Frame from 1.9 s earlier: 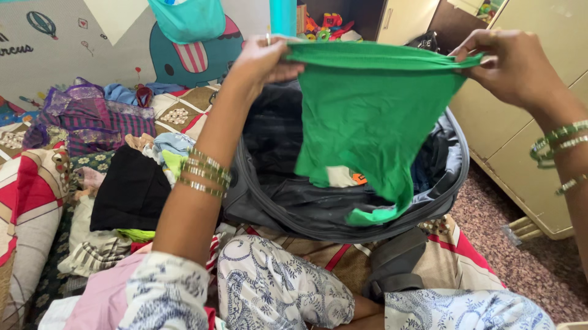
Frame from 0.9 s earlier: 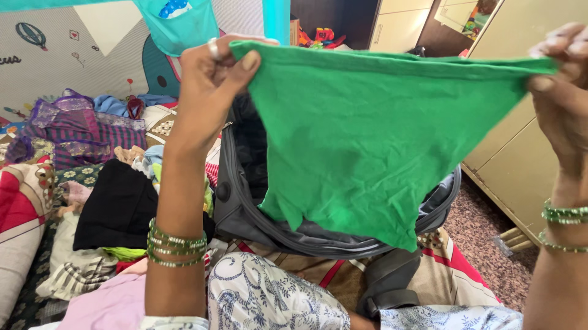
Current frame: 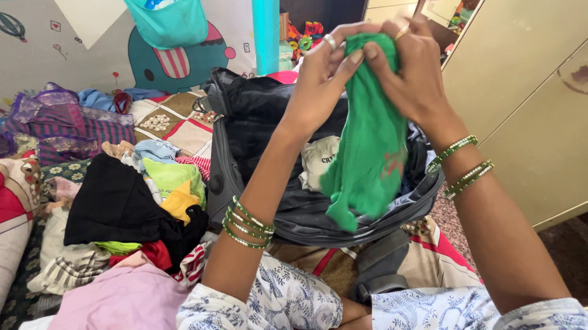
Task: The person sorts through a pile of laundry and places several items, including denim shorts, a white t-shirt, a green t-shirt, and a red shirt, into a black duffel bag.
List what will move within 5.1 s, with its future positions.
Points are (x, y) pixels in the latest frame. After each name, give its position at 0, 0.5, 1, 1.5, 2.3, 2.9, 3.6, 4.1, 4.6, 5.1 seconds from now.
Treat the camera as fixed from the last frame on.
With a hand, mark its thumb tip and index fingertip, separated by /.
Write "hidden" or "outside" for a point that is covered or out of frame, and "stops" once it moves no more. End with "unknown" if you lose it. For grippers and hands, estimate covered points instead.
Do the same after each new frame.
green t-shirt: (369, 133) (353, 139) (373, 131) (381, 138) (392, 146) (356, 151) (325, 205) (325, 202) (320, 216) (327, 220)
left hand: (360, 54)/(373, 32) (340, 61)/(348, 41) (305, 94)/(309, 83) (323, 194)/(369, 207) (257, 136)/(266, 132) (209, 126)/(228, 121) (228, 125)/(246, 120) (230, 133)/(251, 129) (223, 151)/(245, 147) (225, 163)/(252, 157)
right hand: (365, 43)/(376, 31) (346, 82)/(354, 61) (358, 60)/(371, 44) unknown

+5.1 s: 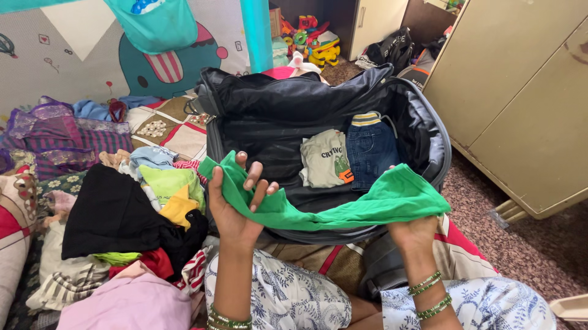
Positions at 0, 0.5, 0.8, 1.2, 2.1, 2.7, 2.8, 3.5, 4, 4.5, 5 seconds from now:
green t-shirt: (326, 217) (324, 239) (329, 236) (337, 233) (366, 227) (330, 161) (327, 158) (300, 169) (293, 164) (279, 157) (317, 181)
left hand: (216, 169)/(243, 161) (230, 200)/(271, 195) (239, 186)/(283, 182) (261, 177)/(305, 177) (314, 199)/(305, 189) (264, 146)/(287, 130) (264, 138)/(289, 125) (281, 154)/(299, 145) (256, 163)/(281, 144) (265, 155)/(279, 137) (306, 167)/(293, 144)
right hand: (427, 187)/(405, 172) (404, 222)/(394, 199) (412, 217)/(405, 204) (412, 224)/(417, 202) (416, 212)/(410, 205) (389, 156)/(388, 143) (385, 150)/(385, 134) (291, 139)/(297, 110) (254, 166)/(259, 138) (282, 176)/(301, 154) (326, 174)/(324, 169)

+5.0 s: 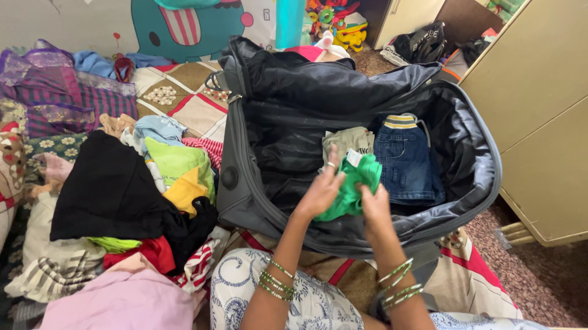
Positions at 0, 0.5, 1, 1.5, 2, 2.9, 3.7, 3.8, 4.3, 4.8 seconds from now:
green t-shirt: (351, 188) (356, 150) (362, 139) (352, 150) (352, 144) (355, 150) (350, 156) stops
left hand: (342, 171)/(330, 143) (304, 152)/(301, 147) (307, 154)/(304, 150) (310, 156)/(308, 151) (376, 172)/(367, 139) (362, 165)/(353, 144) (363, 172)/(356, 147) (358, 168)/(353, 147) (344, 186)/(344, 167) (192, 163)/(170, 147)
right hand: (360, 181)/(358, 174) (363, 158)/(362, 155) (357, 148)/(362, 144) (325, 158)/(337, 134) (327, 164)/(338, 142) (345, 173)/(351, 153) (377, 158)/(391, 136) (363, 164)/(371, 144) (350, 173)/(351, 153) (293, 174)/(294, 155)

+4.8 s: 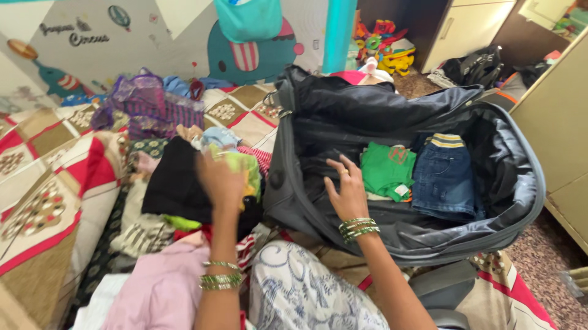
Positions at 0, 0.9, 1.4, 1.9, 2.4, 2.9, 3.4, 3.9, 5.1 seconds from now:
black shorts: (176, 183) (223, 189) (245, 187) (281, 184) (426, 216) (425, 174) (398, 168) (395, 166) (405, 147)
left hand: (245, 165)/(230, 151) (198, 174)/(204, 168) (208, 180)/(226, 179) (228, 172)/(215, 153) (368, 159)/(349, 131) (382, 142)/(377, 124) (356, 131)/(380, 107) (364, 124)/(355, 115) (424, 113)/(436, 96)
right hand: (327, 181)/(330, 164) (228, 181)/(230, 166) (250, 155)/(246, 156) (336, 159)/(347, 140) (443, 165)/(446, 151) (473, 156)/(479, 126) (457, 155)/(454, 127) (448, 153)/(446, 128) (425, 133)/(445, 69)

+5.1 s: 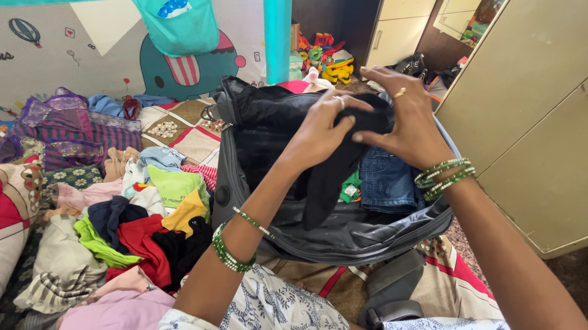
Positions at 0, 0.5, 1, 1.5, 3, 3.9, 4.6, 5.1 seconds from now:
black shorts: (345, 151) (364, 138) (340, 178) (336, 165) (331, 171) (380, 167) (387, 176) (388, 176)
left hand: (356, 117)/(364, 101) (327, 185)/(316, 174) (348, 174)/(328, 131) (289, 138)/(280, 131) (297, 151)/(296, 131) (361, 147)/(359, 112) (379, 181)/(379, 157) (380, 187)/(376, 166)
right hand: (358, 136)/(367, 75) (374, 112)/(385, 75) (349, 143)/(343, 110) (375, 145)/(374, 122) (343, 176)/(361, 134) (402, 207)/(406, 198) (383, 171)/(391, 148) (378, 176)/(383, 156)

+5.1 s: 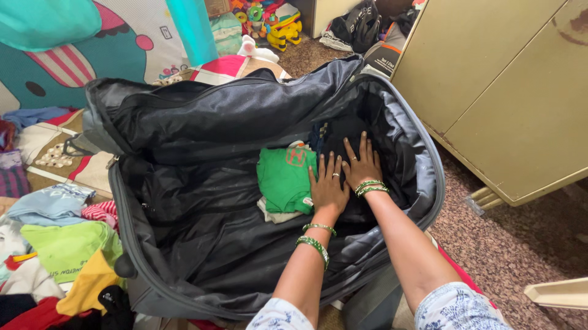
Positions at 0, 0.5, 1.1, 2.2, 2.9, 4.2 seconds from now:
left hand: (347, 181)/(338, 156) (347, 180)/(339, 155) (343, 235)/(337, 211) (302, 236)/(286, 201) (303, 239)/(288, 201) (80, 283)/(73, 296)
right hand: (343, 164)/(346, 139) (352, 193)/(356, 173) (346, 203)/(348, 179) (331, 218)/(333, 191) (332, 220)/(334, 192) outside/(40, 315)

